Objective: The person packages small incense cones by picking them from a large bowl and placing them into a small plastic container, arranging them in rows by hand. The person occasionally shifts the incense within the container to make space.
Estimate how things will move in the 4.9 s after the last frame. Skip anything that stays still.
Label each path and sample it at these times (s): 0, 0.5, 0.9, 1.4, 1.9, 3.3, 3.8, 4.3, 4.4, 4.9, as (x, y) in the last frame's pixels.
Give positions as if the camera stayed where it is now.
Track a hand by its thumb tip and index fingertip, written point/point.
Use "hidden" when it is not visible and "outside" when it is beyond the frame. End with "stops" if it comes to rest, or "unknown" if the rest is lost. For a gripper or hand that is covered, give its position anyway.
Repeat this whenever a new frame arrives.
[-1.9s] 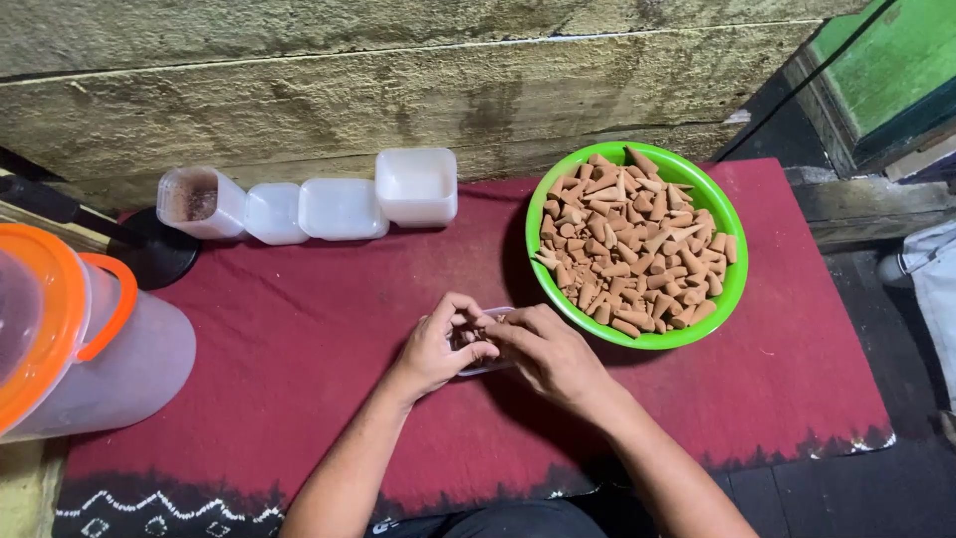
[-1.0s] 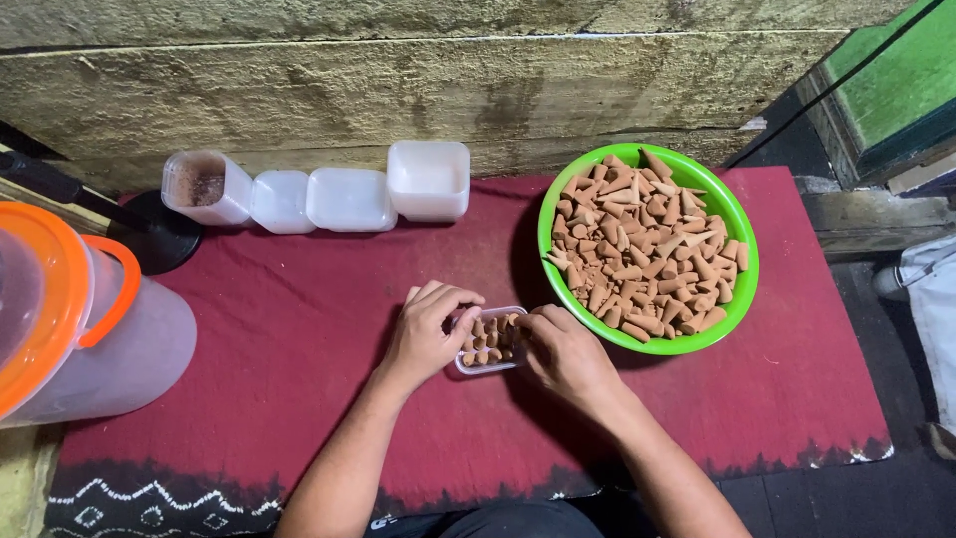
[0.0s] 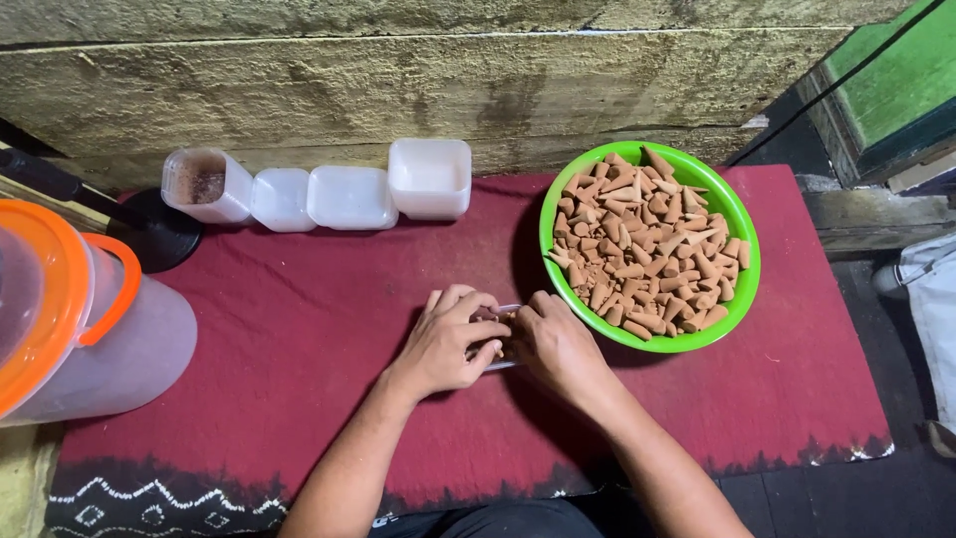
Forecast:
brown incense cone: hidden hidden hidden hidden hidden (601, 337) (532, 343) (526, 342) (525, 343) hidden
left hand: (496, 345)/(502, 335) (497, 352)/(504, 340) (496, 350)/(503, 334) (495, 344)/(501, 328) (443, 305)/(462, 303) (459, 300)/(466, 297) (466, 316)/(472, 316) (487, 332)/(489, 323) (496, 346)/(498, 330) (512, 380)/(513, 346)
right hand: (521, 349)/(526, 333) (526, 352)/(526, 333) (525, 352)/(523, 330) (520, 346)/(532, 339) (645, 341)/(648, 342) (584, 354)/(584, 327) (537, 349)/(535, 334) (533, 350)/(535, 339) (530, 352)/(532, 342) (519, 362)/(522, 352)

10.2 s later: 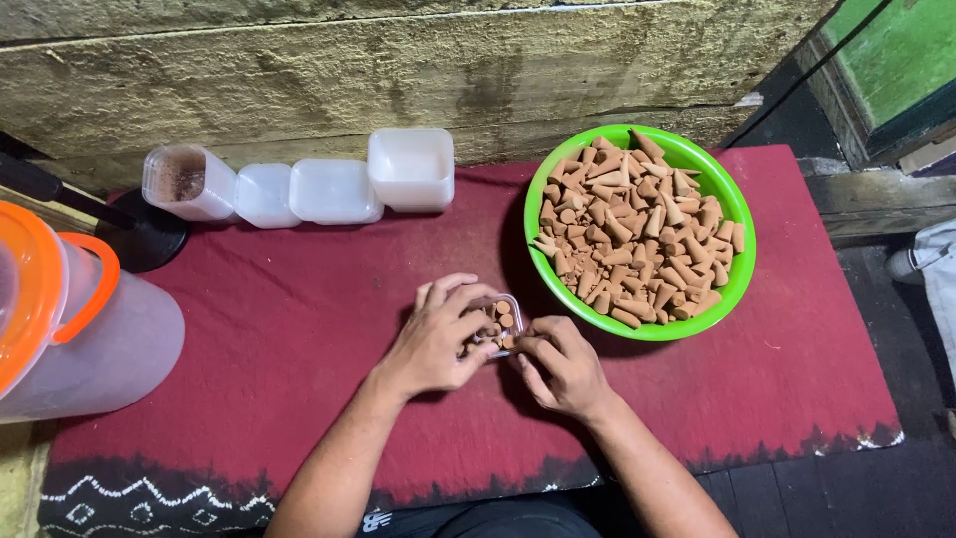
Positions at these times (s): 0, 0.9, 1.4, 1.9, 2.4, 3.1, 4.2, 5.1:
slim tan incense cone: (544, 239) (544, 241) (544, 243) (547, 219) (509, 280) (507, 327) (507, 328) hidden
left hand: (492, 350)/(485, 333) (567, 244)/(566, 240) (543, 245)/(541, 237) (534, 208)/(537, 205) (496, 278)/(492, 268) (446, 291)/(450, 294) (486, 354)/(494, 327) (489, 368)/(498, 345)
right hand: (521, 357)/(517, 347) (780, 256)/(791, 242) (770, 252)/(775, 238) (786, 265)/(787, 252) (519, 285)/(514, 263) (510, 337)/(508, 325) stops

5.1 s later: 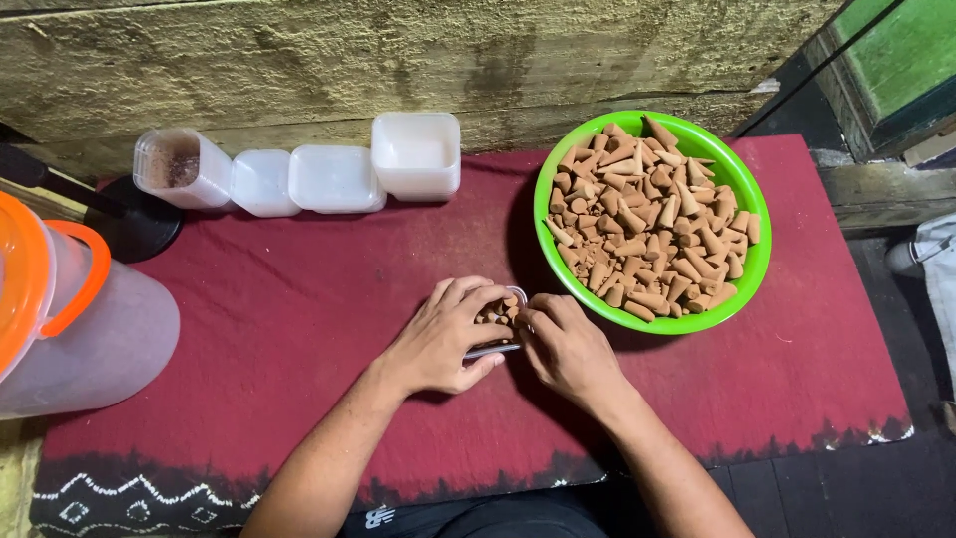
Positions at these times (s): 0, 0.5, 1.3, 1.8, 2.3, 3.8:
left hand: (500, 362)/(508, 338) (499, 359)/(509, 339) (496, 359)/(508, 334) (477, 325)/(456, 338) (536, 291)/(548, 291) (469, 233)/(473, 213)
right hand: (523, 334)/(521, 318) (518, 331)/(529, 321) (528, 344)/(529, 319) (622, 333)/(616, 332) (736, 240)/(737, 214) (709, 273)/(715, 247)

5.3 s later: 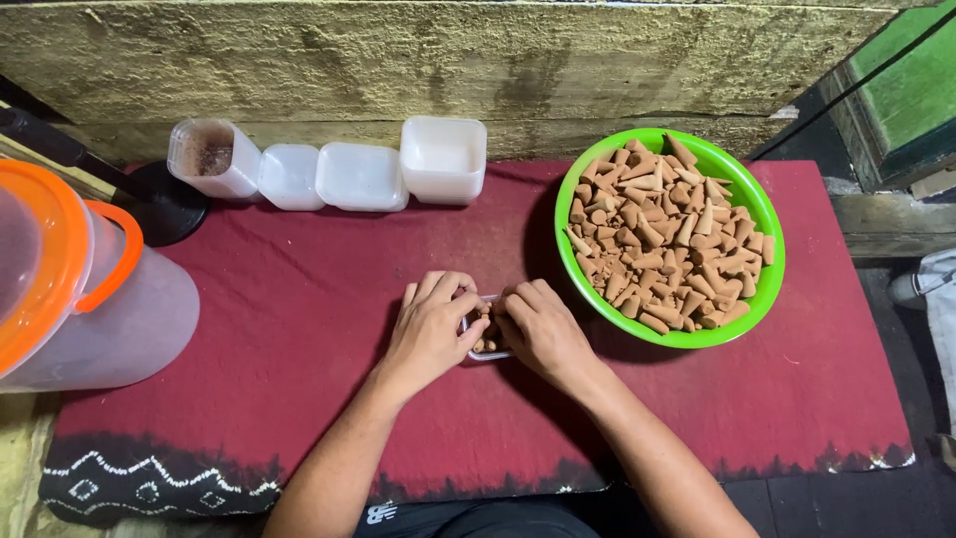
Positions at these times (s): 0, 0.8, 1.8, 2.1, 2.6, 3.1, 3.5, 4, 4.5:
brown incense cone: hidden (492, 299) hidden hidden (490, 322) stops
brown incense cone: hidden hidden hidden hidden hidden hidden (603, 226) (517, 311) (516, 316)
left hand: (481, 324)/(478, 317) (475, 310)/(476, 296) (467, 315)/(474, 297) (466, 312)/(471, 295) (429, 302)/(453, 292) (621, 250)/(623, 226) (604, 251)/(611, 232) (515, 317)/(521, 302) (518, 322)/(516, 319)
right hand: (500, 320)/(505, 315) (507, 306)/(502, 284) (484, 332)/(485, 317) (486, 329)/(481, 310) (622, 318)/(623, 321) (714, 281)/(718, 267) (706, 285)/(707, 269) stops

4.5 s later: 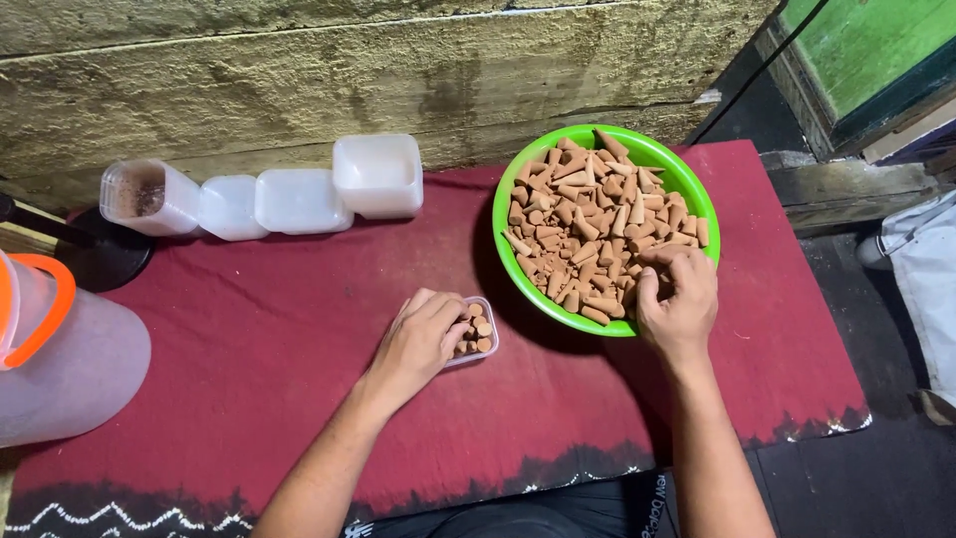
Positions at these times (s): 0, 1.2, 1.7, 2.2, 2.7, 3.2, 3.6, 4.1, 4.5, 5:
brown incense cone: hidden hidden hidden hidden hidden (629, 167) (563, 161) (348, 240) (399, 310) (419, 329)
left hand: (466, 326)/(464, 323) (444, 278)/(444, 285) (582, 194)/(595, 187) (583, 213)/(580, 208) (589, 213)/(586, 210) (626, 165)/(630, 165) (558, 166)/(571, 152) (347, 245)/(353, 228) (403, 323)/(404, 295) (418, 341)/(424, 321)
right hand: (644, 267)/(642, 257) (676, 247)/(675, 237) (676, 235)/(681, 217) (674, 238)/(682, 217) (674, 237)/(683, 218) (674, 235)/(682, 216) (673, 234)/(679, 210) (597, 212)/(597, 186) (601, 205)/(609, 194) (602, 201)/(614, 194)

